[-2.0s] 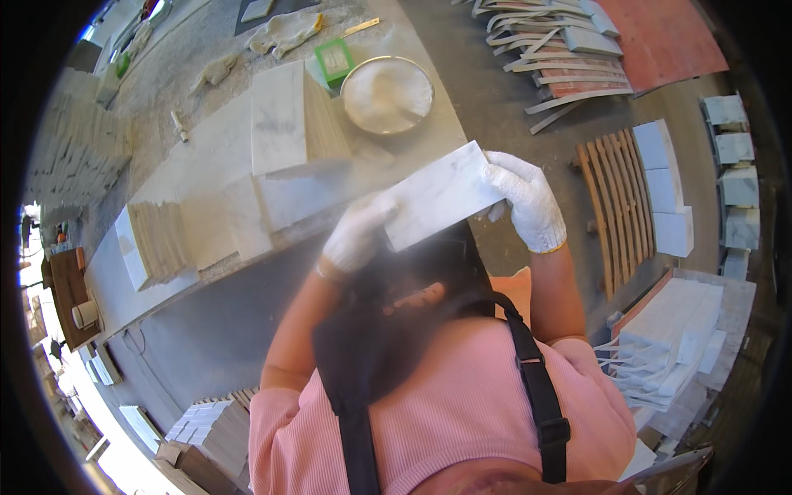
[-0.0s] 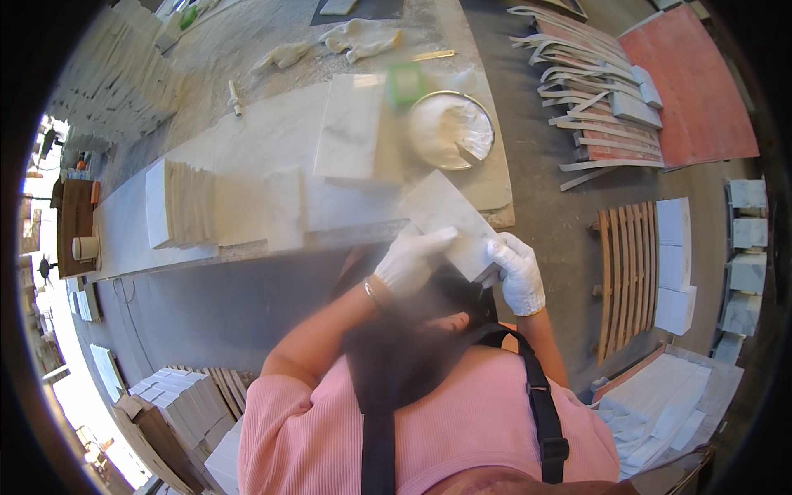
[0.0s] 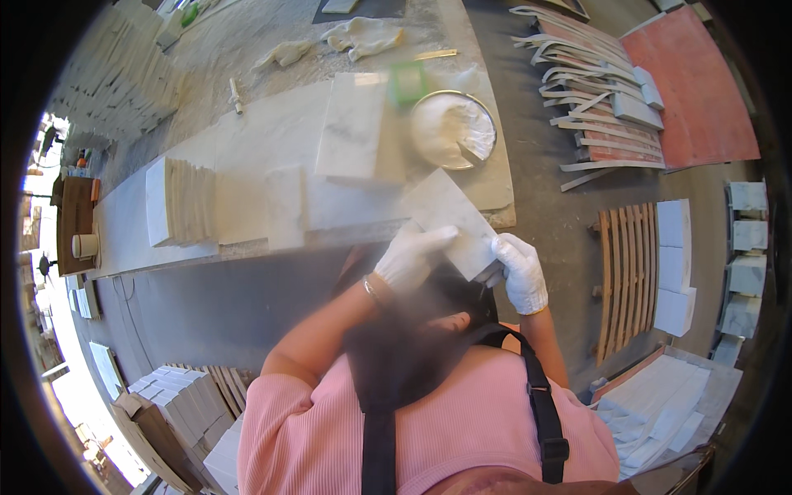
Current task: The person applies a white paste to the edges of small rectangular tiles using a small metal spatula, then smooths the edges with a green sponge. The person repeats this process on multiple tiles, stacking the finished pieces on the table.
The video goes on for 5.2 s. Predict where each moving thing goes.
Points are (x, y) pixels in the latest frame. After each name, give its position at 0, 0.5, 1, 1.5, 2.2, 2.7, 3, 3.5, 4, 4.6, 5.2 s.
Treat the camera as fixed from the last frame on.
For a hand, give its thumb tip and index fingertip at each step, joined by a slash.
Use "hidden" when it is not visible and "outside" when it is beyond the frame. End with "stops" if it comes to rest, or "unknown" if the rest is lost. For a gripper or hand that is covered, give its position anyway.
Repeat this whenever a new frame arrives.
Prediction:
white marble tile: (453, 223) (448, 222) (442, 209) (443, 201) stops
small metal spatula: (469, 155) (470, 153) (481, 144) (476, 145) (481, 147) (475, 140) (477, 139) (480, 140) (477, 152) (493, 143) (491, 132)
left hand: (454, 229)/(457, 212) (454, 218)/(455, 205) (439, 200)/(443, 188) (440, 192)/(445, 182) unknown
right hand: (498, 240)/(488, 249) (477, 168)/(488, 152) (499, 145)/(499, 138) (485, 147)/(482, 139) (499, 155)/(494, 144) (484, 143)/(481, 135) (494, 145)/(489, 135) (499, 151)/(496, 138) (495, 159)/(492, 150) (510, 147)/(508, 138) (471, 95)/(475, 85)

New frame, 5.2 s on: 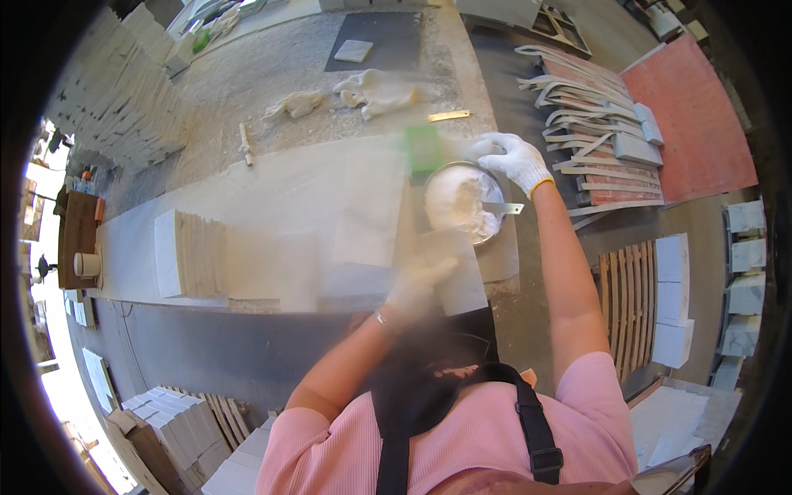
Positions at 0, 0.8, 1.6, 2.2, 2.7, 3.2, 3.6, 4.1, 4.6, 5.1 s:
small white squeeze bottle: (483, 147) (509, 240) (511, 239) (511, 239) (536, 190) (482, 150) stops
left hand: (451, 263)/(457, 256) (452, 264)/(457, 253) (451, 263)/(454, 252) (452, 264)/(454, 253) (450, 267)/(451, 256) (443, 266)/(445, 255) (442, 263)/(444, 251) (463, 245)/(462, 233) (462, 255)/(456, 243) (450, 254)/(455, 242)
right hand: (482, 161)/(486, 147) (506, 251)/(505, 229) (505, 251)/(501, 234) (504, 251)/(501, 233) (531, 201)/(531, 180) (482, 161)/(480, 147) (504, 197)/(505, 191) (496, 215)/(490, 204) (502, 212)/(502, 208) (512, 216)/(504, 205)

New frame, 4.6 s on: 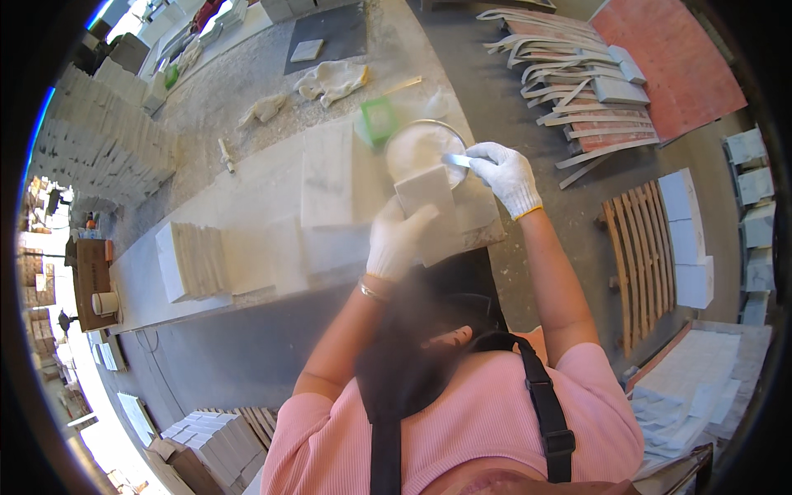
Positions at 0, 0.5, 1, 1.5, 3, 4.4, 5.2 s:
white marble tile: (429, 215) (433, 218) (436, 218) (436, 218) (442, 226) stops
small white squeeze bottle: (436, 104) (436, 104) (436, 104) (436, 104) (438, 105) (475, 178) (489, 141)
right hand: (466, 161)/(468, 158) (475, 161)/(467, 153) (473, 168)/(465, 156) (478, 162)/(472, 150) (442, 114)/(439, 103) (473, 189)/(469, 177) (490, 154)/(487, 133)

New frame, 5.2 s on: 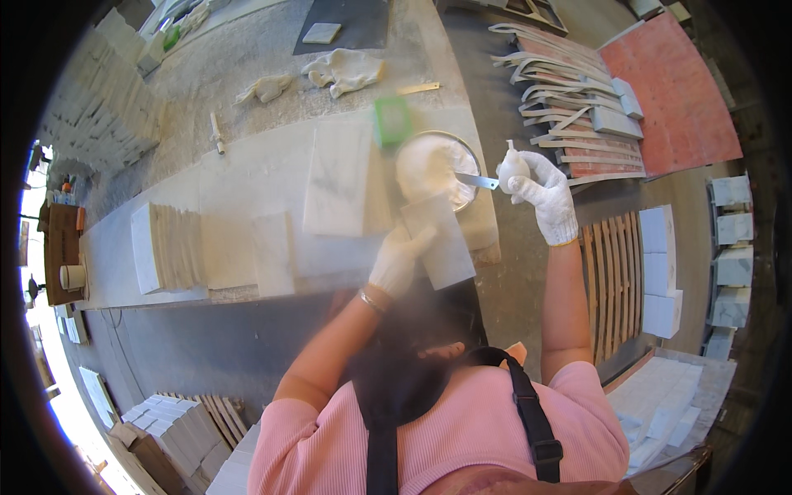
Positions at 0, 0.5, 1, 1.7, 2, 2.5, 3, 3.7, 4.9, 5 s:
white marble tile: (439, 241) (438, 242) (438, 246) (423, 232) (331, 223) (358, 195) stops
small metal spatula: (478, 181) (478, 181) (473, 179) (478, 179) (471, 183) (406, 190) (394, 197) (393, 197) (382, 217) (383, 215)
small white squeeze bottle: (512, 170) (456, 120) stops
left hand: (431, 231)/(432, 219) (431, 234)/(436, 223) (429, 228)/(435, 221) (436, 222)/(425, 180) (367, 192)/(372, 156) (362, 221)/(354, 155) (357, 233)/(346, 158) stops
right hand: (506, 180)/(504, 157) (455, 133)/(456, 119) (483, 170)/(489, 162) (484, 185)/(482, 168) (486, 190)/(484, 179) (430, 197)/(420, 174) (428, 215)/(417, 187) stops

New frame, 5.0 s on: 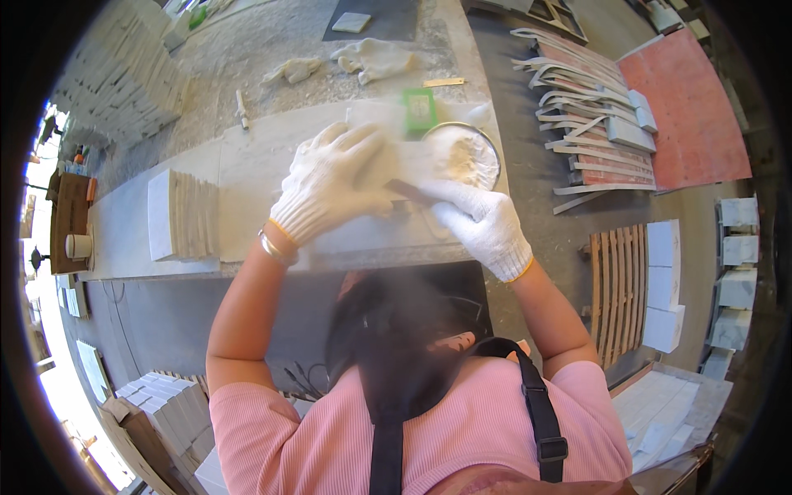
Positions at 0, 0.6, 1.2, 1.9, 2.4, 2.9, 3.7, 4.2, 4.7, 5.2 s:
white marble tile: (384, 171) (379, 167) (388, 185) (386, 186) (388, 185) (399, 181) (404, 184) (404, 180) (403, 180) (384, 155)
small metal spatula: (411, 192) (420, 184) (422, 171) (419, 185) (424, 184) (443, 195) (448, 201) (440, 191) (459, 187) (484, 183)
left hand: (380, 210)/(376, 137) (382, 210)/(374, 138) (389, 229)/(396, 145) (387, 223)/(394, 147) (389, 224)/(396, 144) (408, 217)/(401, 143) (414, 215)/(405, 145) (407, 209)/(408, 146) (411, 215)/(405, 142) (378, 180)/(386, 152)
right hand: (447, 196)/(436, 171) (451, 203)/(442, 174) (434, 188)/(418, 167) (431, 206)/(415, 180) (434, 206)/(422, 179) (458, 220)/(463, 200) (453, 230)/(457, 208) (443, 220)/(448, 201) (467, 215)/(468, 195) (496, 195)/(488, 189)

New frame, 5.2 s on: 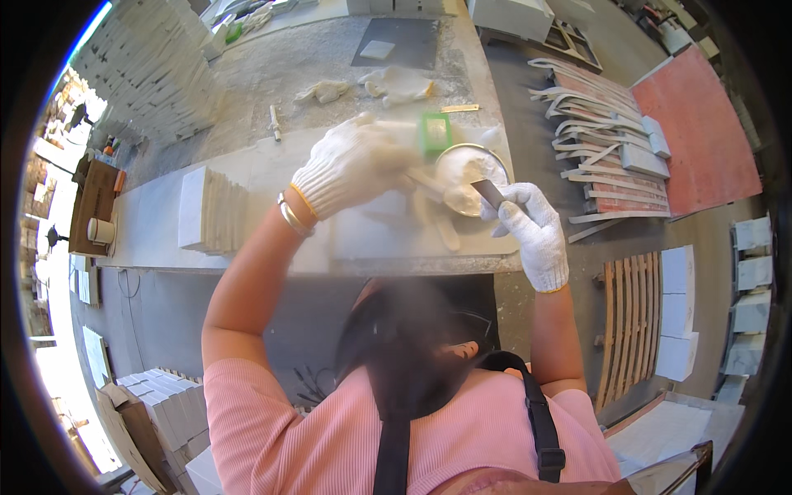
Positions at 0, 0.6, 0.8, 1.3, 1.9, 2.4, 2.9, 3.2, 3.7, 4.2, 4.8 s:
white marble tile: (402, 167) (408, 173) (409, 174) (409, 174) (410, 173) (406, 187) (409, 199) (410, 203) (410, 200) (410, 195) (406, 184)
small metal spatula: (490, 194) (421, 177) (424, 178) (427, 171) (422, 167) (466, 158) (425, 190) (431, 204) (425, 232) hidden hidden
left hand: (396, 189)/(404, 165) (394, 171)/(398, 159) (395, 169)/(399, 159) (400, 174)/(400, 159) (396, 168)/(401, 159) (398, 177)/(405, 161) (409, 180)/(429, 169) (411, 174)/(424, 163) (415, 173)/(423, 164) (401, 211)/(426, 177) (399, 206)/(397, 193)
right hand: (501, 205)/(494, 200) (451, 178)/(433, 161) (461, 185)/(441, 164) (460, 178)/(447, 155) (455, 182)/(453, 164) (487, 181)/(480, 159) (451, 188)/(442, 177) (457, 210)/(446, 194) (453, 233)/(443, 219) (492, 195)/(494, 185) (472, 215)/(475, 207)

